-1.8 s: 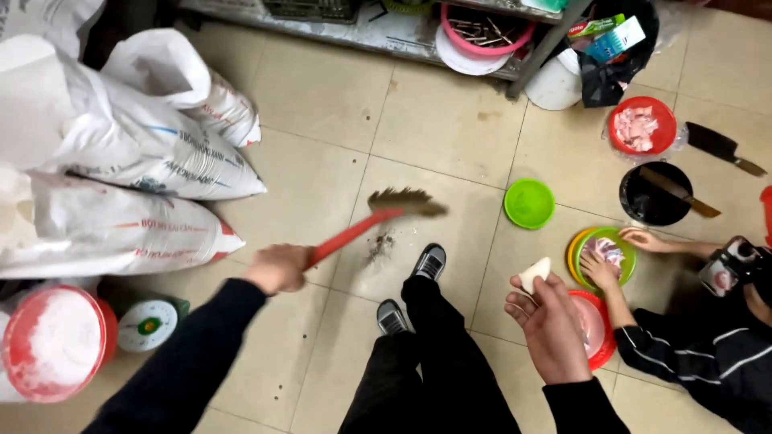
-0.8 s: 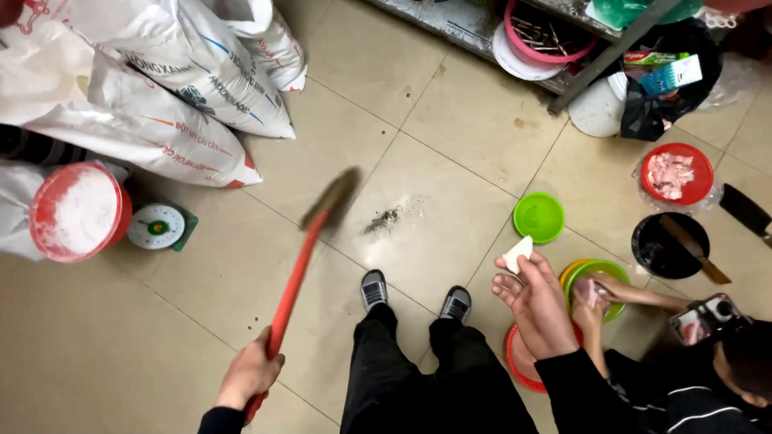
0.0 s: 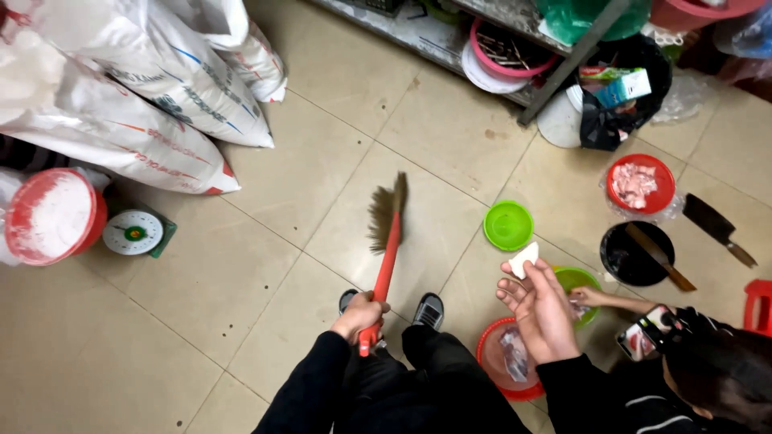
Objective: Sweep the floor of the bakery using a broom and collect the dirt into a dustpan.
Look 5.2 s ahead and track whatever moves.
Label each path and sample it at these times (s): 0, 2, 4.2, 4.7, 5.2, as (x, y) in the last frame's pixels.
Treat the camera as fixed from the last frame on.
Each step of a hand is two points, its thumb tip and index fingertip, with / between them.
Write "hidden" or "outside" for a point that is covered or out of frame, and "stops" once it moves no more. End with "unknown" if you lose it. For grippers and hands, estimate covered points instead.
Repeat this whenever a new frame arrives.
straw broom with red handle: (388, 259) hidden hidden hidden outside
right hand: (523, 265)/(526, 261) outside outside outside outside

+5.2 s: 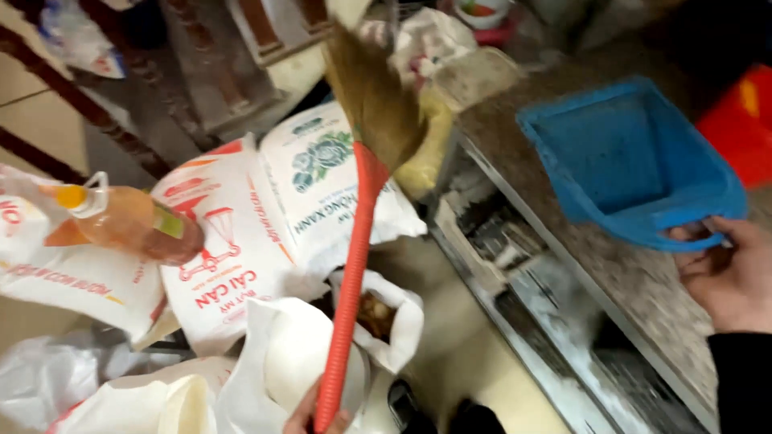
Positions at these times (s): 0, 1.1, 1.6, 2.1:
straw broom with red handle: (358, 241) outside outside outside
blue plastic dustpan: (630, 163) outside outside outside
left hand: (342, 416)/(326, 378) outside outside outside
right hand: (707, 220)/(710, 225) outside outside outside

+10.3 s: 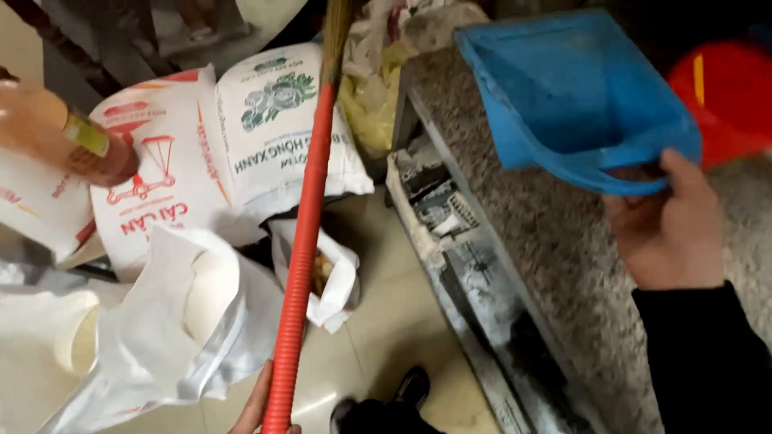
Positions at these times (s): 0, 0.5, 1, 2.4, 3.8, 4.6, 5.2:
straw broom with red handle: hidden (336, 81) outside outside hidden hidden hidden
blue plastic dustpan: (577, 99) outside outside outside hidden hidden hidden
right hand: (668, 150)/(654, 119) outside (500, 10)/(500, 19) (420, 53)/(417, 48) outside outside outside

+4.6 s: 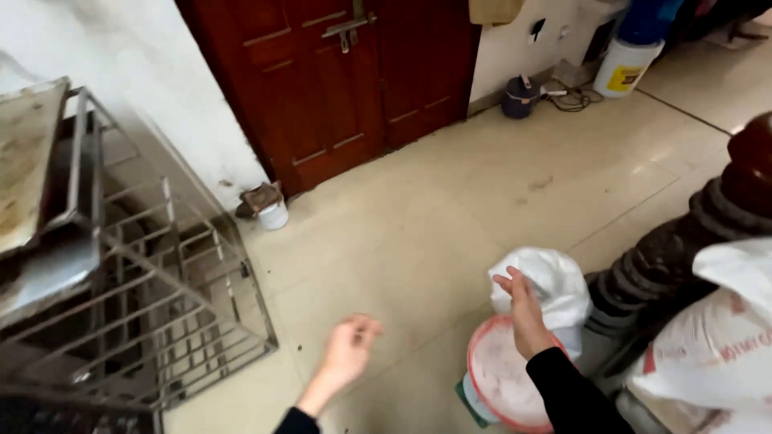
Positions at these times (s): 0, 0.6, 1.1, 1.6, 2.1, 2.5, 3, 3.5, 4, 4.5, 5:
left hand: (377, 328)/(385, 336) (334, 139)/(343, 129) (488, 56)/(484, 62) (550, 15)/(535, 21) outside outside outside outside outside outside outside
right hand: (519, 276)/(511, 270) (591, 158)/(590, 172) (653, 103)/(644, 113) (715, 17)/(701, 24) outside outside outside outside outside outside outside

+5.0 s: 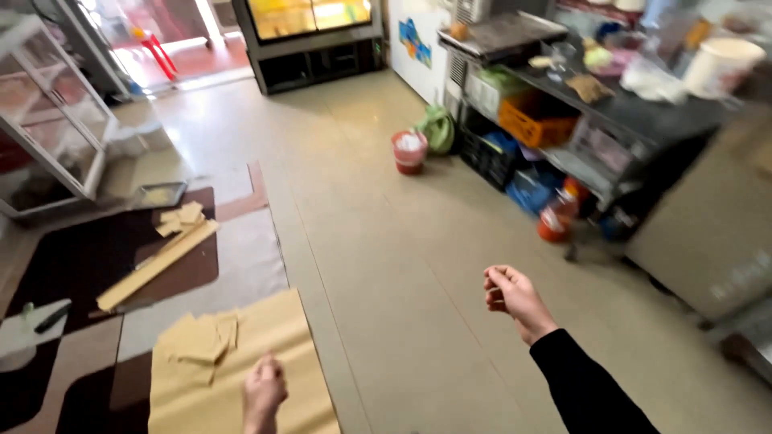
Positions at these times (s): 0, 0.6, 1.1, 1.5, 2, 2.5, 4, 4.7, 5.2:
left hand: (273, 349)/(278, 370) (397, 138)/(396, 114) (299, 94)/(299, 94) (251, 86)/(253, 88) (209, 75)/(206, 77) (187, 29)/(188, 36) outside outside outside
right hand: (493, 271)/(490, 277) (382, 121)/(382, 123) (313, 87)/(313, 94) (328, 63)/(327, 64) (278, 25)/(279, 26) (249, 12)/(249, 11) outside outside outside

